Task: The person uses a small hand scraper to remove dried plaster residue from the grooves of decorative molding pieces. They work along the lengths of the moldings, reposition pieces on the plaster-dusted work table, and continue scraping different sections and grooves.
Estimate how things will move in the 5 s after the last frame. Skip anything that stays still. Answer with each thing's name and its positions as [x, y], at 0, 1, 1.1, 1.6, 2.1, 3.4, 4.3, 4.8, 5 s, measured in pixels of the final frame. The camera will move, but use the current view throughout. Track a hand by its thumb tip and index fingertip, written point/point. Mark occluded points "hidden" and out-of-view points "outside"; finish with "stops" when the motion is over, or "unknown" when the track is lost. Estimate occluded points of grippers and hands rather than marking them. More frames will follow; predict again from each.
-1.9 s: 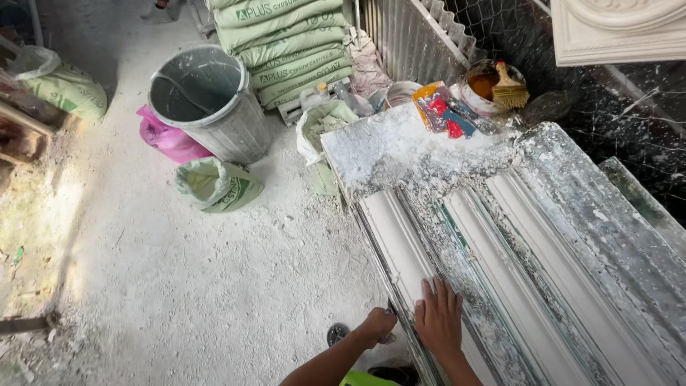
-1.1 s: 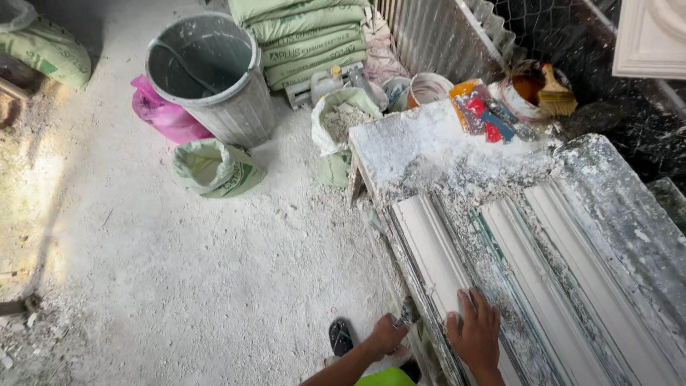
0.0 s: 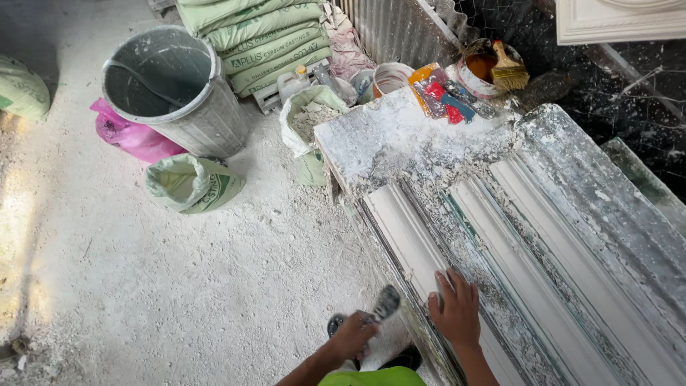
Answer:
small metal hand scraper: [383, 307] [402, 312] [401, 312] [354, 260] [408, 209] [474, 234] [478, 260] [480, 270] [470, 247]
left hand: [376, 327]/[372, 323] [410, 327]/[403, 321] [409, 329]/[402, 325] [353, 283]/[343, 276] [393, 223]/[390, 211] [462, 217]/[474, 224] [465, 246]/[476, 251] [467, 258]/[473, 256] [457, 242]/[473, 240]
right hand: [433, 294]/[438, 273] [418, 267]/[424, 247] [420, 269]/[424, 249] [495, 301]/[494, 315] [531, 313]/[532, 307] outside outside outside outside

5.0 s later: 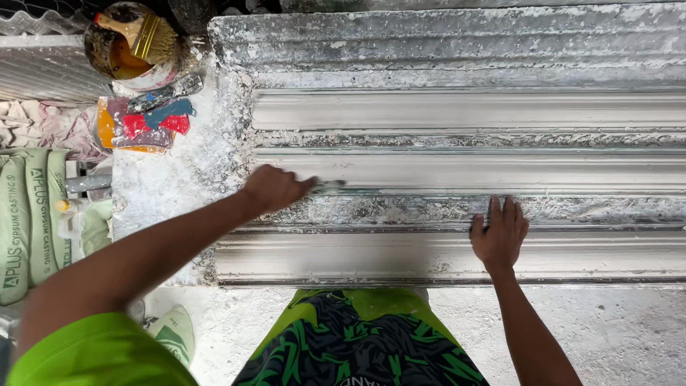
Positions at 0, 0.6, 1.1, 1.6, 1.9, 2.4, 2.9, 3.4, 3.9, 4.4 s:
small metal hand scraper: [324, 186] [374, 187] [402, 189] [399, 188] [449, 189] [469, 187] [422, 178] [424, 180] [445, 180] [428, 202]
left hand: [311, 197]/[321, 176] [353, 199]/[367, 181] [383, 199]/[396, 181] [375, 197]/[400, 188] [428, 194]/[439, 190] [451, 181]/[446, 184] [407, 181]/[404, 170] [412, 185]/[407, 173] [431, 185]/[417, 177] [402, 212]/[426, 203]
right hand: [480, 216]/[494, 197] [479, 220]/[494, 201] [477, 221]/[492, 205] [477, 221]/[492, 204] [476, 221]/[494, 204] [469, 222]/[486, 206] [511, 215]/[525, 196] [583, 215]/[595, 198] [589, 220]/[600, 202] [588, 223]/[600, 206]

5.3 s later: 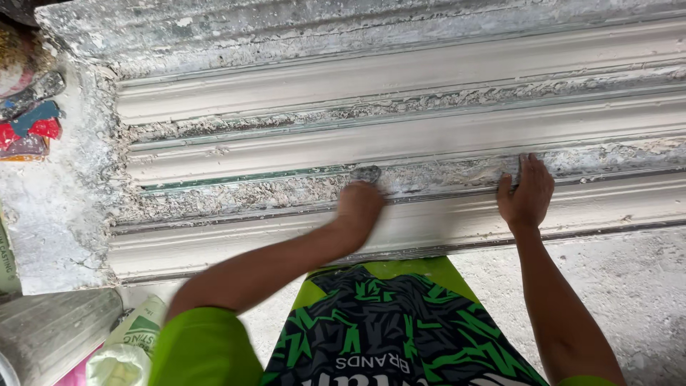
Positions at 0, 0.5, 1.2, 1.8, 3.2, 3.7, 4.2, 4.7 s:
small metal hand scraper: [366, 177] [342, 165] [350, 161] [418, 157] [458, 157] [492, 162] [483, 157] [528, 148]
left hand: [358, 202]/[360, 202] [322, 177]/[324, 163] [339, 173]/[348, 160] [394, 164]/[400, 157] [427, 169]/[442, 156] [474, 182]/[485, 175] [460, 178]/[481, 162] [503, 169]/[513, 146]
right hand: [508, 175]/[524, 156] [510, 171]/[523, 155] [504, 177]/[518, 159] [501, 180]/[518, 160] [506, 179]/[526, 161] [520, 183]/[528, 165] [636, 172]/[653, 156] [632, 158]/[652, 138]

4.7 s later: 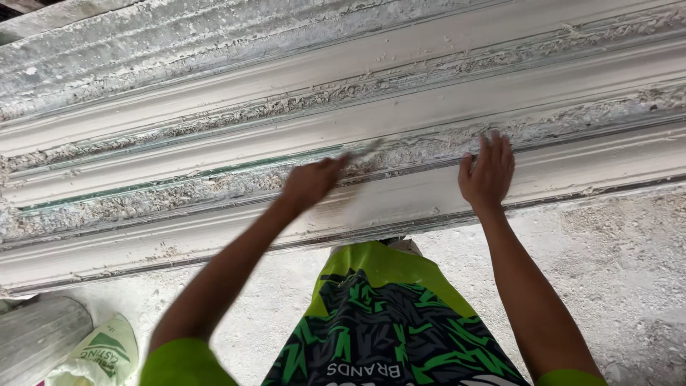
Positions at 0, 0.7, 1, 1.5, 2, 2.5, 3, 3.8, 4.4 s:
small metal hand scraper: [362, 151] [357, 147] [325, 153] [418, 138] [490, 132] [455, 141] [418, 147] [380, 158] [380, 161]
left hand: [340, 172]/[350, 150] [335, 158]/[336, 155] [305, 166]/[315, 152] [391, 147]/[406, 138] [468, 147]/[462, 147] [434, 149]/[446, 142] [402, 166]/[418, 146] [373, 177]/[383, 167] [380, 192]/[377, 174]
right hand: [467, 152]/[481, 132] [472, 154]/[492, 134] [472, 158]/[494, 137] [477, 158]/[498, 138] [476, 154]/[491, 137] [467, 158]/[472, 158] [558, 146]/[566, 133] [578, 134]/[593, 111] [512, 126]/[512, 114]

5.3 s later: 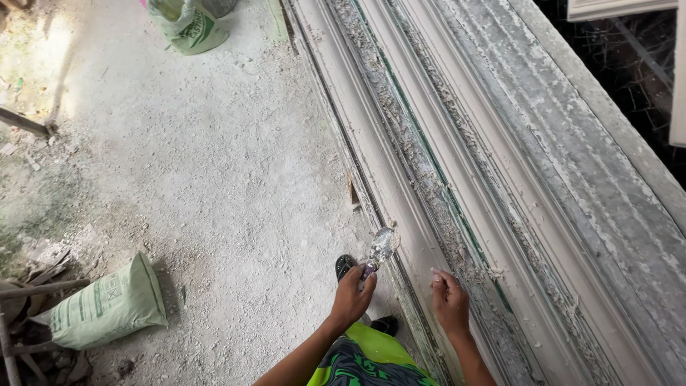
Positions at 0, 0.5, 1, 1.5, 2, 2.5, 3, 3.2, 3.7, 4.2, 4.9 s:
small metal hand scraper: [377, 251] [417, 248] [438, 221] [470, 293] [504, 359] [427, 207] [475, 317] [429, 238] [364, 284] [379, 294] [391, 310]
left hand: [374, 275]/[368, 268] [400, 268]/[397, 256] [416, 217]/[431, 218] [450, 285]/[454, 290] [476, 344]/[488, 355] [414, 197]/[424, 211] [449, 299]/[463, 310] [403, 244]/[422, 242] [374, 294]/[371, 292] [369, 291]/[371, 311] [392, 319]/[383, 328]
right hand: [437, 279]/[435, 271] [491, 346]/[511, 341] outside outside outside outside outside [484, 329]/[496, 325] [446, 288]/[443, 286] [445, 307]/[447, 297] [441, 306]/[445, 296]

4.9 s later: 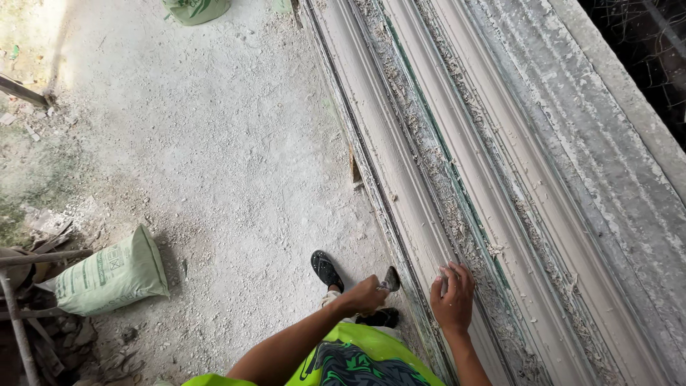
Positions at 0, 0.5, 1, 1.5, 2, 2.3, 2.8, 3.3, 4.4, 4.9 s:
small metal hand scraper: [390, 282] [363, 250] [437, 218] [496, 322] [461, 251] [451, 225] [474, 278] [485, 305] [485, 328] [491, 341]
left hand: [390, 291]/[381, 299] [349, 269]/[343, 261] [415, 220]/[419, 211] [476, 312]/[488, 320] [442, 227]/[461, 237] [431, 198]/[451, 213] [458, 257]/[476, 273] [470, 291]/[490, 304] [468, 315]/[471, 321] [467, 325]/[475, 329]
right hand: [440, 279]/[443, 270] [443, 278]/[447, 271] outside outside outside outside stops

